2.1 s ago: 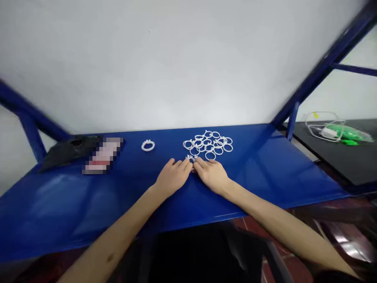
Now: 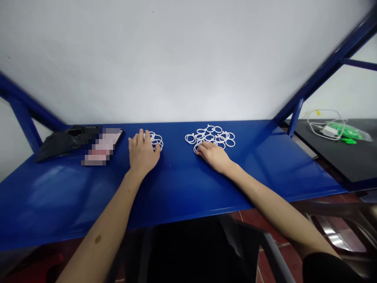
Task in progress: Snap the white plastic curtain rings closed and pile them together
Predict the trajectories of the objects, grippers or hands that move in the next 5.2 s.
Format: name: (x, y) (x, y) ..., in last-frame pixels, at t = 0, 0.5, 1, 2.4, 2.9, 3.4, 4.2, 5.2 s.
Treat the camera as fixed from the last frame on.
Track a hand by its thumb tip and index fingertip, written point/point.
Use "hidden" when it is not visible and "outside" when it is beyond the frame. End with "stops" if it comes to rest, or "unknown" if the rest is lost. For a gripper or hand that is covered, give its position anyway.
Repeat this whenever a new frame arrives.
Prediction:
bunch of white curtain rings: (199, 149) (198, 153) (190, 156) (187, 156) (189, 158) (189, 157) (155, 140) hidden
left hand: (158, 143)/(149, 131) (186, 158)/(188, 156) (189, 162)/(188, 164) (186, 160)/(188, 164) (185, 162)/(185, 168) (188, 160)/(185, 164) (158, 142)/(160, 141) (177, 150)/(179, 149)
right hand: (197, 153)/(199, 153) (198, 157)/(197, 158) (192, 161)/(191, 161) (191, 166)/(190, 158) (188, 166)/(192, 166) (191, 162)/(194, 163) (211, 145)/(209, 137) (214, 145)/(213, 147)

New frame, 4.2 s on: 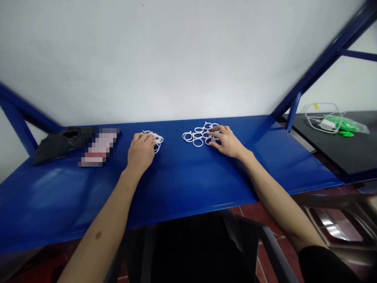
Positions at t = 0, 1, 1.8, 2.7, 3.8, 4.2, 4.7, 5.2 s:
bunch of white curtain rings: (210, 141) (213, 139) (189, 154) (184, 150) (169, 142) stops
left hand: (156, 141)/(158, 140) (175, 149)/(178, 147) (190, 160)/(185, 164) (186, 154)/(184, 156) (173, 148)/(174, 146) (176, 149)/(176, 147) (177, 151)/(179, 149) (178, 152)/(180, 151)
right hand: (210, 142)/(207, 134) (213, 142)/(211, 144) (192, 158)/(194, 161) (190, 157)/(187, 155) (200, 147)/(200, 146) (201, 147)/(200, 148) (201, 148)/(201, 148) (202, 144)/(199, 141)

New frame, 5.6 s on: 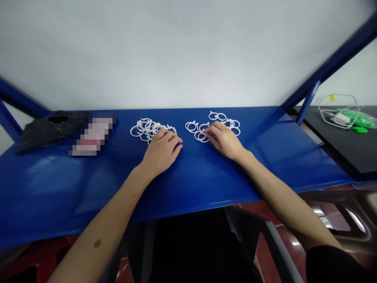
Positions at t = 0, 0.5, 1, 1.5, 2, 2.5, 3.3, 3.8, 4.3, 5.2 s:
bunch of white curtain rings: (202, 134) (200, 134) (204, 137) (193, 142) (189, 141) (161, 124) hidden hidden hidden hidden
bunch of white curtain rings: hidden hidden hidden (223, 131) (223, 131) (222, 129) (220, 131) (216, 133) (212, 132) (212, 134)
left hand: (182, 144)/(183, 142) (182, 145)/(183, 143) (182, 145)/(183, 143) (194, 154)/(191, 151) (190, 145)/(187, 152) (163, 124)/(164, 124) (172, 134)/(172, 124) (171, 132)/(167, 128) (180, 136)/(180, 129) (185, 140)/(186, 137)
right hand: (207, 134)/(204, 134) (201, 140)/(201, 140) (206, 141)/(206, 143) (197, 151)/(196, 153) (194, 148)/(193, 151) (219, 128)/(217, 123) (223, 136)/(220, 134) (217, 137)/(216, 138) (217, 134)/(214, 135) (215, 137)/(213, 139)

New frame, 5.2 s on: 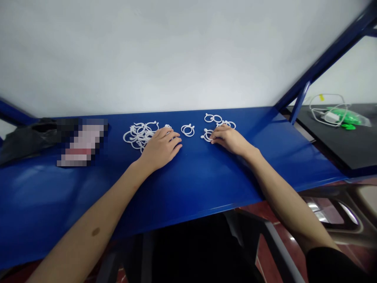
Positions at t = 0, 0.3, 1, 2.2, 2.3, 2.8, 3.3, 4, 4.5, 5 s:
bunch of white curtain rings: (209, 136) (203, 141) (196, 150) (195, 141) (195, 142) (193, 145) (194, 145) (201, 137) (191, 144) (194, 145)
left hand: (181, 144)/(182, 140) (181, 145)/(182, 141) (188, 150)/(193, 148) (193, 153)/(196, 152) (188, 147)/(191, 147) (189, 150)/(190, 141) (187, 148)/(188, 142) (196, 153)/(195, 153) (189, 152)/(187, 143) (192, 151)/(189, 151)
right hand: (212, 139)/(210, 142) (203, 147)/(205, 146) (199, 155)/(198, 156) (198, 146)/(198, 148) (196, 147)/(197, 148) (192, 151)/(192, 150) (196, 150)/(195, 151) (202, 142)/(203, 144) (193, 151)/(194, 151) (196, 150)/(197, 152)

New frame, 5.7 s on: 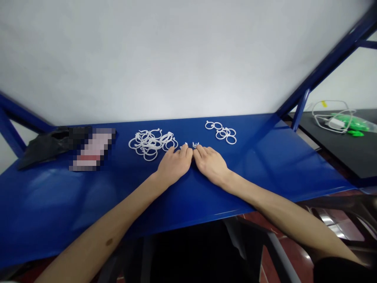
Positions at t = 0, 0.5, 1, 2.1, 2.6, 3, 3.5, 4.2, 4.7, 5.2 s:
bunch of white curtain rings: (191, 149) (188, 141) (160, 137) hidden hidden hidden hidden hidden hidden hidden
bunch of white curtain rings: (226, 135) (226, 135) (227, 136) (206, 141) (216, 138) (213, 140) (220, 137) (215, 144) (189, 162) (190, 164)
left hand: (186, 153)/(187, 157) (185, 150)/(187, 152) (161, 140)/(159, 141) (178, 146)/(179, 145) (178, 146)/(179, 146) (178, 146)/(180, 146) (177, 145)/(178, 146) (181, 148)/(183, 147) (183, 156)/(187, 158) (184, 156)/(188, 159)
right hand: (195, 154)/(196, 158) (195, 155)/(188, 149) (230, 132)/(226, 130) (203, 146)/(203, 142) (220, 135)/(218, 138) (212, 145)/(212, 146) (224, 137)/(221, 140) (218, 148)/(218, 151) (196, 165)/(193, 167) (195, 167)/(195, 170)

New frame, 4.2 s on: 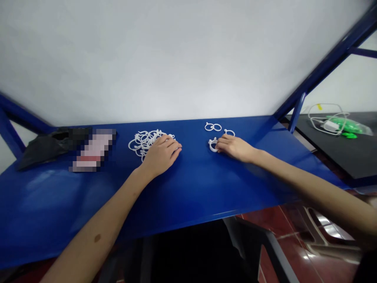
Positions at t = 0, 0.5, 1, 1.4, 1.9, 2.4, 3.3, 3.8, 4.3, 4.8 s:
bunch of white curtain rings: (214, 145) (189, 163) (190, 165) (196, 152) (192, 150) (172, 142) hidden hidden hidden hidden
bunch of white curtain rings: (213, 127) (213, 127) (213, 127) (213, 127) (213, 127) (213, 127) (208, 125) (215, 122) (215, 128) (192, 155)
left hand: (181, 149)/(183, 148) (183, 156)/(187, 159) (184, 156)/(188, 160) (196, 163)/(195, 158) (193, 156)/(189, 160) (173, 150)/(173, 149) (170, 148)/(165, 148) (170, 146)/(168, 147) (171, 146)/(169, 148) (187, 159)/(191, 147)
right hand: (217, 149)/(217, 152) (196, 166)/(192, 168) (195, 168)/(194, 171) (200, 159)/(201, 161) (197, 156)/(199, 159) (227, 133)/(224, 129) (208, 128)/(208, 129) (218, 123)/(217, 124) (217, 132)/(218, 133) (192, 164)/(196, 161)

